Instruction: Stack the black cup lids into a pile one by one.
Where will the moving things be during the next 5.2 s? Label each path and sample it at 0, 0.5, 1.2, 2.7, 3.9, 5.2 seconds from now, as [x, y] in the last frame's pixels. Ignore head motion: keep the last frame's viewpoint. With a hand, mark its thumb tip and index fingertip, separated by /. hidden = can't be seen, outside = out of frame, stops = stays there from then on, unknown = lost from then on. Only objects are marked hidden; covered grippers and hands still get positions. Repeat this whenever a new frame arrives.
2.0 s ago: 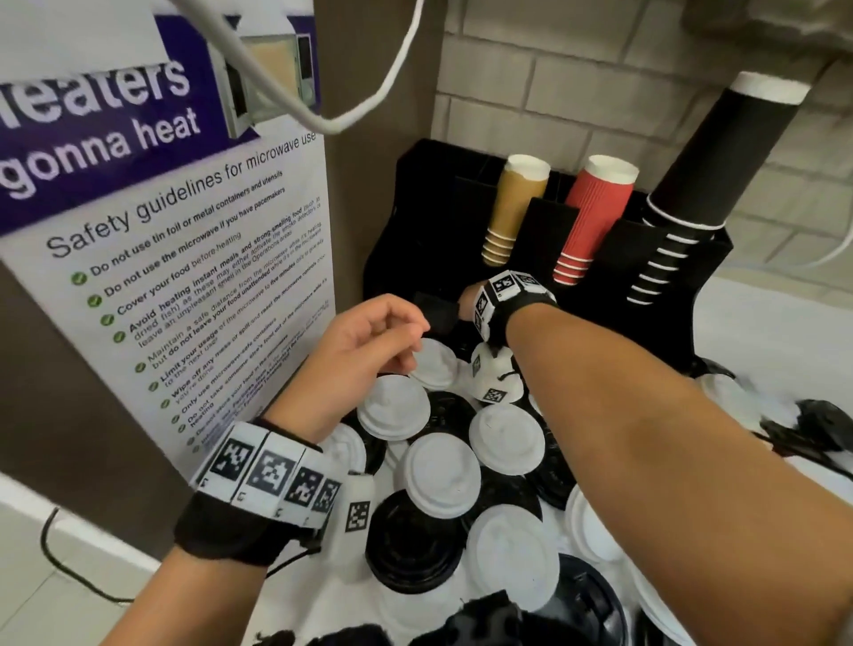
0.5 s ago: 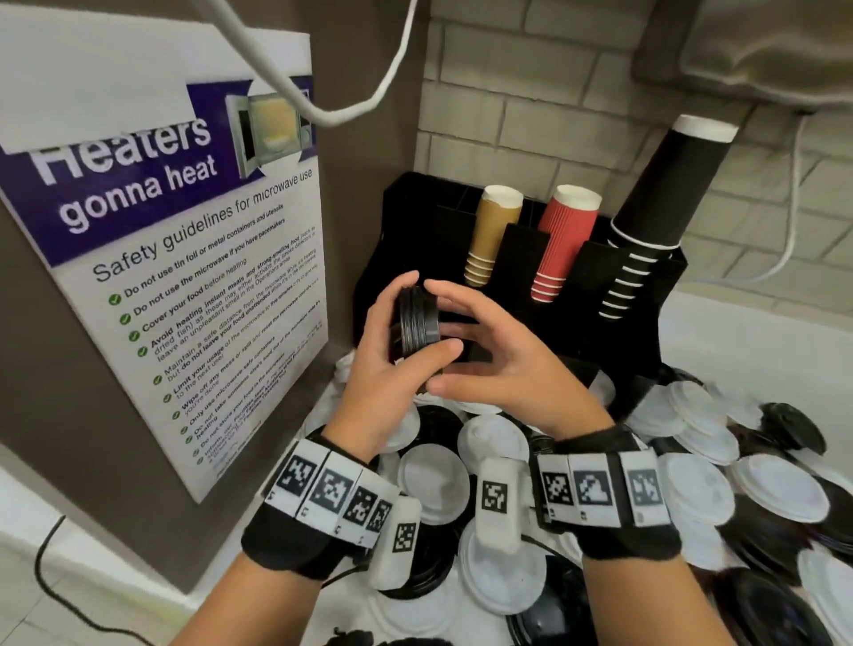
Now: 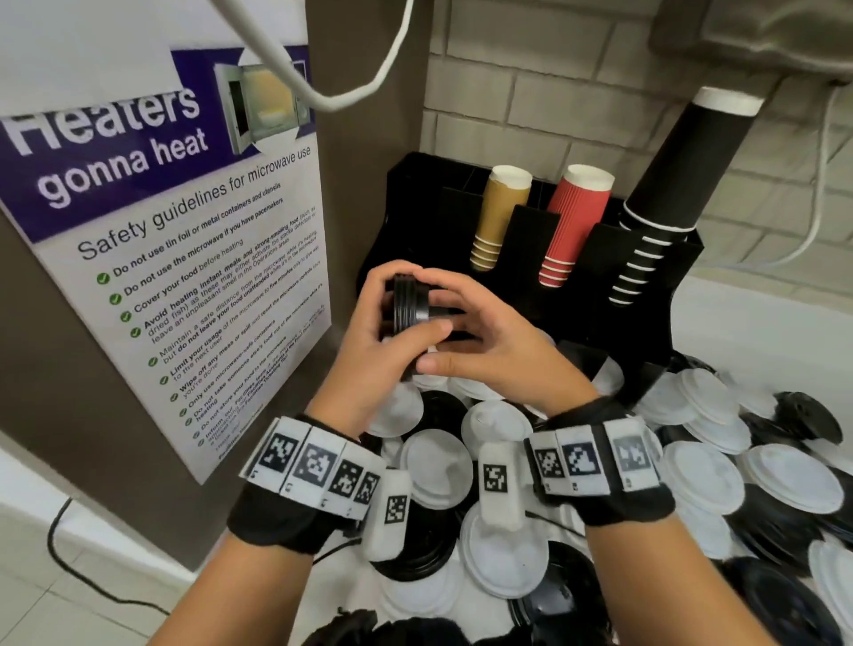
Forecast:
stack of black cup lids: [407, 306] [335, 284] [319, 291] [346, 341] [401, 366] [342, 338]
black cup lid: [349, 439] [349, 439] [349, 439] [372, 451] [424, 388] hidden
left hand: [448, 326]/[427, 272] [384, 303]/[362, 239] [371, 307]/[347, 241] [393, 333]/[360, 285] [431, 327]/[425, 303] [374, 317]/[347, 281]
right hand: [418, 358]/[416, 272] [347, 464]/[312, 405] [365, 443]/[314, 378] [380, 448]/[383, 400] [414, 377]/[407, 302] [415, 578]/[364, 496]

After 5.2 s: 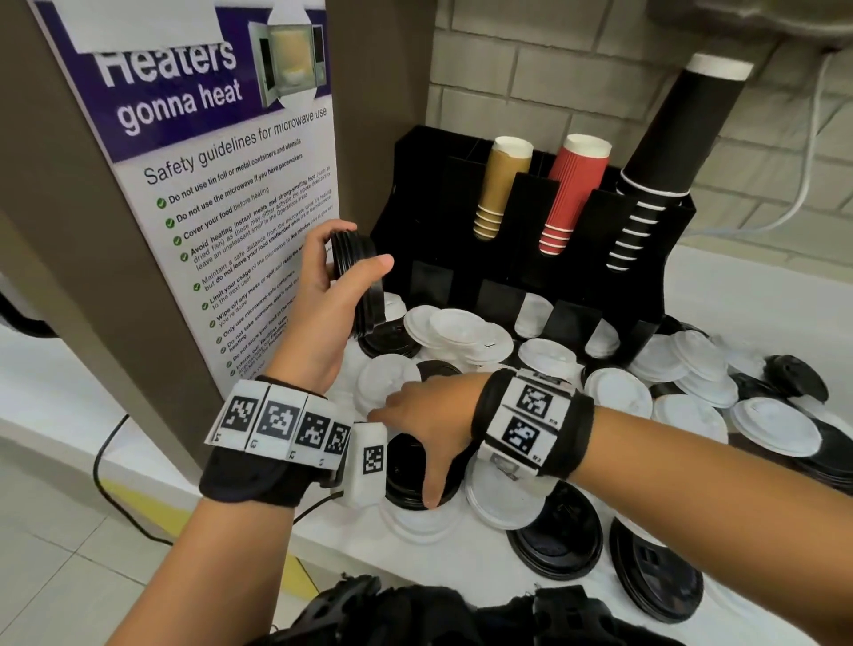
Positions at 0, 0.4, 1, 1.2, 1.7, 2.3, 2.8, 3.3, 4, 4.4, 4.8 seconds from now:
stack of black cup lids: [357, 280] [356, 285] [409, 301] [408, 301] [377, 293] [366, 293] [392, 300] [412, 303] [397, 298] [359, 274] [355, 271]
black cup lid: [417, 474] [423, 351] [432, 298] [430, 300] hidden hidden hidden hidden hidden hidden hidden
black cup lid: [437, 372] [437, 372] [437, 372] [437, 372] [437, 372] [438, 355] [457, 274] [453, 271] hidden hidden hidden
left hand: [386, 259]/[362, 229] [380, 256]/[362, 232] [425, 261]/[421, 234] [422, 261]/[420, 231] [402, 267]/[384, 244] [389, 266]/[370, 244] [409, 263]/[396, 248] [428, 264]/[424, 252] [420, 269]/[406, 245] [379, 250]/[356, 227] [372, 244]/[351, 221]
right hand: [422, 500]/[375, 435] [423, 378]/[403, 320] [428, 307]/[427, 255] [425, 311]/[424, 255] [422, 375]/[416, 320] [450, 388]/[427, 333] [449, 320]/[445, 257] [433, 318]/[424, 250] [421, 308]/[409, 245] [400, 346]/[375, 356] [419, 354]/[385, 349]

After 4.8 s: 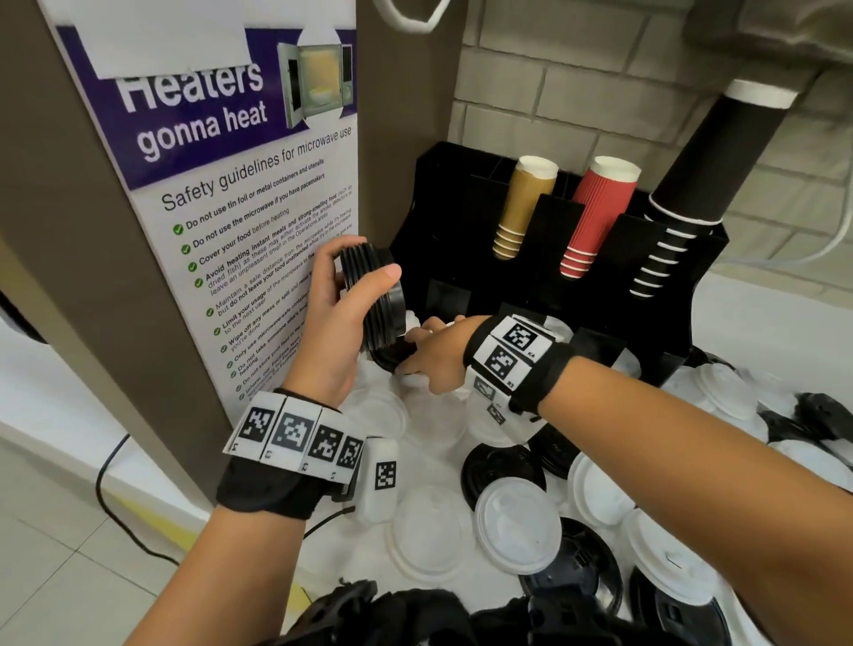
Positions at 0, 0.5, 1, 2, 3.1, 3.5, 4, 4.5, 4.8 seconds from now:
stack of black cup lids: [372, 296] [375, 293] [402, 317] [514, 350] [414, 298] [429, 303] [453, 325] [518, 351] [538, 364]
black cup lid: [393, 354] [417, 316] [452, 309] [546, 353] hidden hidden hidden hidden hidden
black cup lid: [500, 468] [500, 468] [500, 468] [500, 468] [506, 487] [497, 492] [519, 360] [550, 355] hidden
left hand: [391, 269]/[370, 244] [396, 269]/[375, 246] [427, 287]/[400, 269] [539, 312]/[526, 297] [442, 275]/[409, 249] [457, 281]/[427, 255] [482, 303]/[459, 276] [544, 337]/[528, 300] [570, 350]/[555, 311]
right hand: [433, 378]/[398, 369] [433, 363]/[412, 322] [452, 313]/[437, 267] [540, 373]/[536, 300] [504, 493]/[468, 433] [521, 494]/[452, 459] [523, 399]/[522, 327] [551, 373]/[554, 311] [567, 384]/[566, 315]

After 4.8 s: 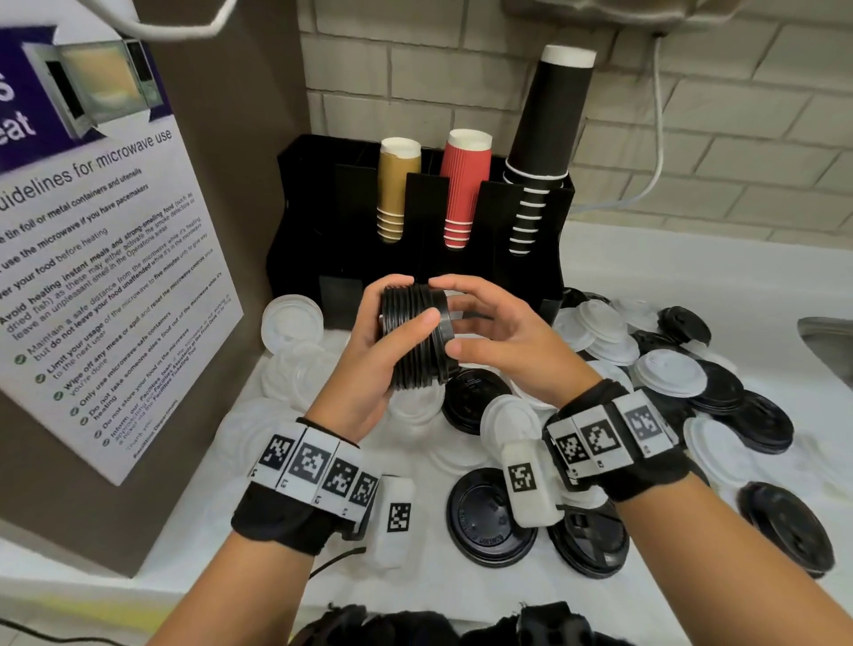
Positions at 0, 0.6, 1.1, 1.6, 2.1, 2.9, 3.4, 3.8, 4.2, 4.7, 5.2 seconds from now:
stack of black cup lids: [414, 334] [423, 335] [386, 319] [381, 323] [399, 317] [390, 319] [361, 316] [366, 318] [390, 318] [395, 322] [326, 303]
black cup lid: [473, 400] [473, 400] [461, 402] [462, 325] [445, 318] hidden hidden hidden hidden hidden hidden
black cup lid: [490, 515] [490, 515] [490, 515] [490, 515] [490, 515] [490, 515] [486, 526] [459, 406] [433, 319] [430, 319] hidden
left hand: [435, 315]/[421, 281] [444, 320]/[425, 281] [405, 298]/[378, 269] [399, 306]/[378, 274] [422, 303]/[400, 269] [417, 306]/[380, 269] [384, 299]/[349, 269] [392, 300]/[358, 270] [413, 300]/[390, 269] [412, 309]/[394, 274] [342, 294]/[314, 261]
right hand: [443, 346]/[432, 284] [449, 345]/[445, 287] [462, 424]/[456, 362] [463, 339]/[455, 287] [453, 331]/[447, 275] [431, 368]/[422, 303] [506, 534]/[436, 483] [466, 436]/[427, 375] [436, 318]/[425, 290] [428, 321]/[415, 277] [447, 356]/[453, 368]

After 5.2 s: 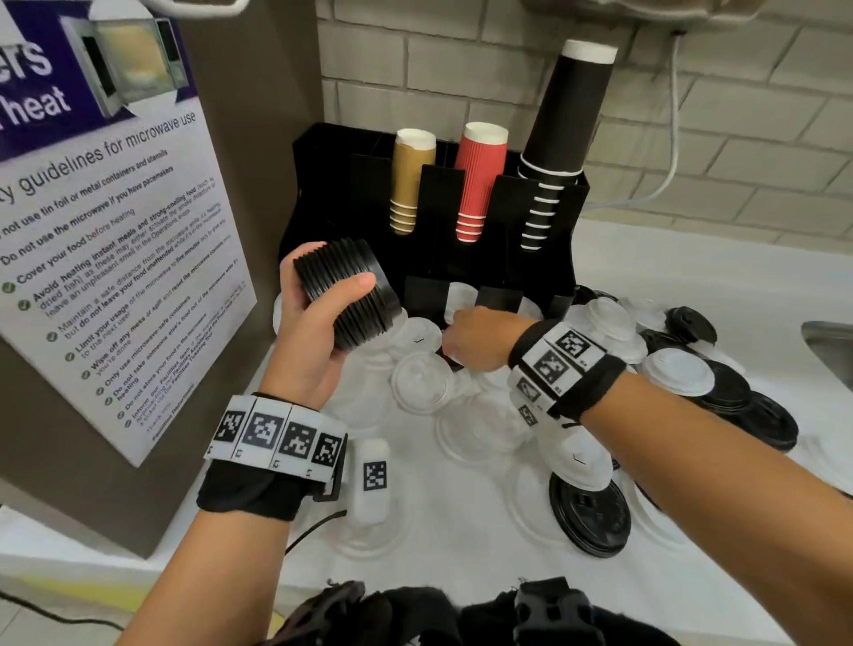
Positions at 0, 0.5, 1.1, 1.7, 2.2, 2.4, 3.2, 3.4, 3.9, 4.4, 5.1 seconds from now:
stack of black cup lids: [348, 292] [341, 295] [355, 295] [402, 303] [463, 322] [473, 325] [440, 307] [449, 305] [447, 307] [478, 312] [491, 324]
black cup lid: [453, 360] [450, 355] [454, 361] [469, 292] [500, 319] [510, 323] hidden hidden hidden hidden hidden
black cup lid: [589, 513] [589, 513] [589, 513] [589, 513] [589, 513] [589, 513] [589, 513] [589, 513] [584, 507] [583, 351] [531, 318]
white cup lid: [578, 457] [578, 457] [578, 457] [578, 457] [578, 457] [578, 457] [578, 457] [568, 445] [606, 414] stops
left hand: [365, 282]/[336, 249] [364, 286]/[331, 250] [377, 289]/[346, 250] [424, 297]/[395, 259] [483, 324]/[461, 275] [494, 326]/[473, 278] [462, 294]/[444, 272] [461, 298]/[448, 262] [463, 302]/[448, 266] [503, 310]/[481, 270] [512, 316]/[491, 279]
right hand: [460, 349]/[465, 361] [450, 353]/[457, 327] [430, 360]/[440, 330] [476, 283]/[461, 255] [503, 317]/[489, 273] [510, 319]/[497, 276] [593, 490]/[539, 428] [587, 479]/[536, 424] [606, 556]/[549, 457] [577, 380]/[587, 323] [526, 327]/[520, 276]

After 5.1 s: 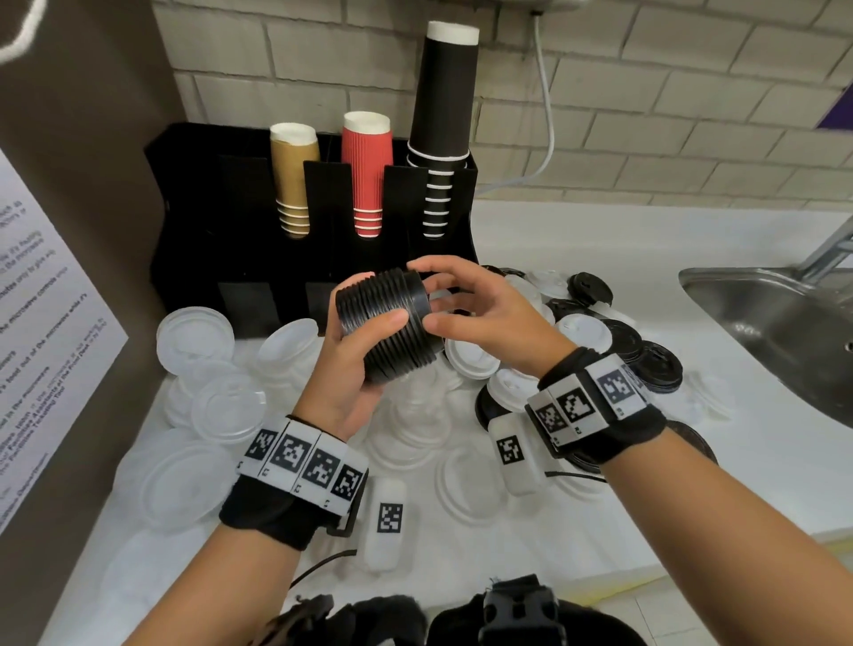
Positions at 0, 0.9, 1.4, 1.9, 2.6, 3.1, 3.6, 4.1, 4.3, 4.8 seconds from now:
stack of black cup lids: [388, 324] [373, 308] [360, 298] [388, 296] [427, 309] [402, 298] [389, 300] [387, 297] [389, 296] [411, 306]
black cup lid: hidden [447, 353] [468, 347] [450, 287] [434, 277] hidden hidden hidden hidden hidden
black cup lid: [490, 409] [490, 409] [490, 409] [490, 409] [490, 409] [490, 409] [490, 409] [512, 411] [514, 415] [494, 307]
white cup lid: [513, 389] [513, 389] [513, 389] [513, 389] [513, 389] [513, 389] [516, 370] hidden hidden hidden
left hand: [404, 313]/[385, 276] [347, 291]/[368, 282] [324, 279]/[345, 272] [410, 329]/[381, 275] [446, 333]/[415, 267] [420, 326]/[386, 264] [406, 328]/[374, 267] [401, 324]/[374, 264] [407, 321]/[372, 263] [430, 331]/[399, 270]
right hand: [422, 322]/[410, 270] [461, 377]/[463, 320] [461, 358]/[447, 314] [455, 290]/[447, 252] [434, 291]/[406, 246] [491, 352]/[476, 321] [541, 398]/[494, 344] [517, 431]/[483, 371] [520, 432]/[480, 375] [491, 321]/[481, 276]

